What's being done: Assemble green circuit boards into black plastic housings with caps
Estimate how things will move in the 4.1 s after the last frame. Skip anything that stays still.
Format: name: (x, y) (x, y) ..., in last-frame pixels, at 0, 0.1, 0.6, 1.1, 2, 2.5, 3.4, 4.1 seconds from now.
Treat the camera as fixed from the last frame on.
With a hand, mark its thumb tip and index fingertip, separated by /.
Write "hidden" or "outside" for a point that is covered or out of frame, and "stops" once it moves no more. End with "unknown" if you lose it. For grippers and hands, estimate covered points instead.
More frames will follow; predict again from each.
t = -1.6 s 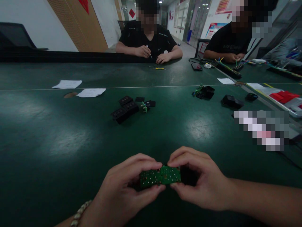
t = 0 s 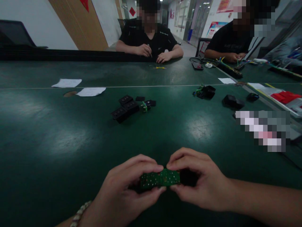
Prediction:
right hand: (172, 190)/(166, 174) (172, 191)/(166, 173) (172, 191)/(165, 175) (173, 192)/(165, 167) (173, 191)/(166, 171) (173, 191)/(167, 170) stops

